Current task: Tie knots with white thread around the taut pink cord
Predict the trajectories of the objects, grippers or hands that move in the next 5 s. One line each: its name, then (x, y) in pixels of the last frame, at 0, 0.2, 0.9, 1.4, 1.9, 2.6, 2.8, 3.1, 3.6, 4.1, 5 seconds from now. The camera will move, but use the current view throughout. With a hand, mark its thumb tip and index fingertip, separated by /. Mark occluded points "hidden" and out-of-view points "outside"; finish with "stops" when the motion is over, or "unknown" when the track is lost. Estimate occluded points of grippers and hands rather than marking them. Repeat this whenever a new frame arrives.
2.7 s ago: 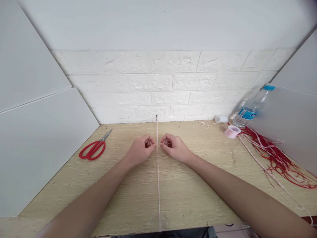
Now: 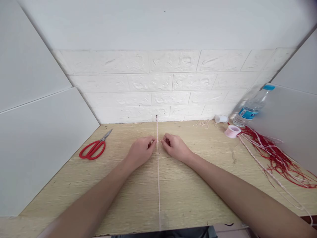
left hand: (156, 142)/(156, 143) (156, 142)/(156, 144) (155, 143)/(149, 150) (154, 144)/(148, 150) (151, 143)/(155, 138) (159, 145)/(159, 148) (158, 144)/(158, 147) (157, 145)/(156, 147) (157, 146)/(156, 149) (157, 146)/(156, 149) (158, 144)/(154, 151)
right hand: (164, 142)/(166, 145) (164, 141)/(166, 145) (165, 143)/(168, 147) (166, 144)/(169, 147) (164, 144)/(167, 146) (159, 148)/(162, 150) (160, 147)/(164, 149) (165, 144)/(167, 146) (169, 141)/(167, 142) (167, 144)/(162, 141) (164, 146)/(164, 147)

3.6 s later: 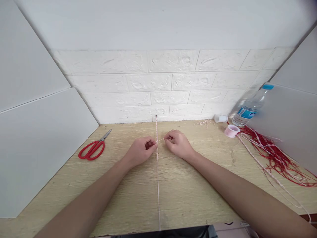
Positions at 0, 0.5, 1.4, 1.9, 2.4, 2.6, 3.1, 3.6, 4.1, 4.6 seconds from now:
thin white thread: (159, 141) (158, 144) (159, 144) (159, 144) (159, 144) (160, 145) (159, 144) (158, 146) (158, 146) (160, 148)
left hand: (157, 146)/(155, 149) (157, 146)/(155, 149) (158, 144)/(154, 152) (158, 144)/(153, 152) (158, 145)/(153, 152) (158, 145)/(153, 153) (157, 145)/(150, 153) (156, 144)/(149, 151) (158, 148)/(151, 153) (158, 148)/(151, 153)
right hand: (168, 141)/(167, 142) (167, 143)/(161, 141) (163, 146)/(163, 147) (164, 145)/(164, 147) (165, 145)/(166, 149) (166, 145)/(166, 149) (162, 143)/(168, 150) (161, 146)/(166, 150) (165, 148)/(164, 153) (165, 150)/(162, 154)

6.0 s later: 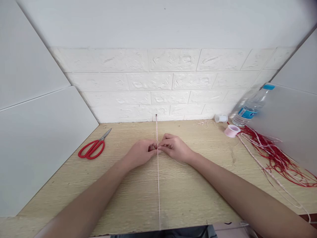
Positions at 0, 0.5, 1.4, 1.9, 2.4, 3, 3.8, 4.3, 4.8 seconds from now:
left hand: (160, 150)/(156, 154) (158, 150)/(155, 153) (153, 139)/(148, 146) (154, 141)/(148, 148) (156, 146)/(154, 146) (155, 146)/(148, 152) (153, 145)/(145, 150) (152, 145)/(145, 150) (156, 148)/(148, 153)
right hand: (161, 148)/(159, 150) (160, 149)/(158, 151) (164, 149)/(165, 151) (166, 147)/(170, 149) (163, 148)/(166, 150) (162, 147)/(162, 149) (165, 144)/(168, 147) (165, 144)/(168, 147) (163, 143)/(163, 143)

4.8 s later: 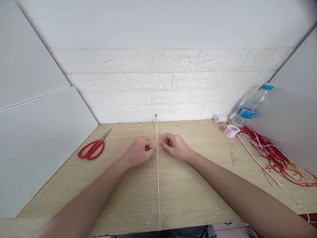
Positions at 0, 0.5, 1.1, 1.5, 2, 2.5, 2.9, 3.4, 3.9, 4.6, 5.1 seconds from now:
thin white thread: (156, 143) (158, 147) (160, 153) (158, 155) (160, 155) (161, 155) (161, 150) (162, 147) (162, 152) (162, 152) (160, 150)
left hand: (156, 148)/(148, 154) (160, 154)/(153, 158) (159, 148)/(160, 146) (158, 148)/(160, 145) (158, 148)/(162, 145) (157, 147)/(159, 149) (158, 147)/(159, 148) (159, 148)/(159, 148) (158, 146)/(158, 147) (156, 145)/(155, 150) (157, 147)/(157, 151)
right hand: (163, 143)/(163, 143) (161, 147)/(164, 153) (162, 152)/(162, 152) (162, 151)/(161, 151) (163, 149)/(162, 150) (164, 149)/(161, 150) (166, 143)/(159, 140) (164, 148)/(161, 143) (160, 151)/(162, 153) (159, 149)/(162, 152) (160, 148)/(163, 153)

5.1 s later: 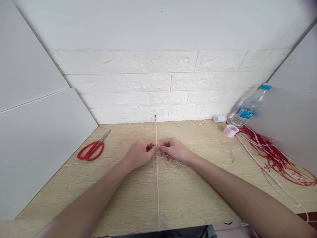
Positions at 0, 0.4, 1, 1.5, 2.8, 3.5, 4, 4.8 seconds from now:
thin white thread: (160, 150) (159, 149) (158, 148) (157, 148) (157, 147) (154, 147) (154, 147) (156, 149)

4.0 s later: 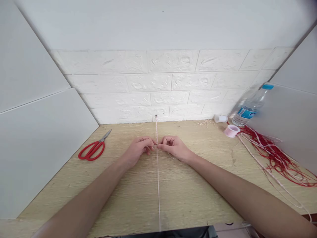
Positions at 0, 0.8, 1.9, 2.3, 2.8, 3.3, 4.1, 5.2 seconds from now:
right hand: (159, 146)/(167, 149) (158, 149)/(165, 152) (159, 149)/(166, 152) (161, 148)/(168, 151) (161, 150)/(161, 151) stops

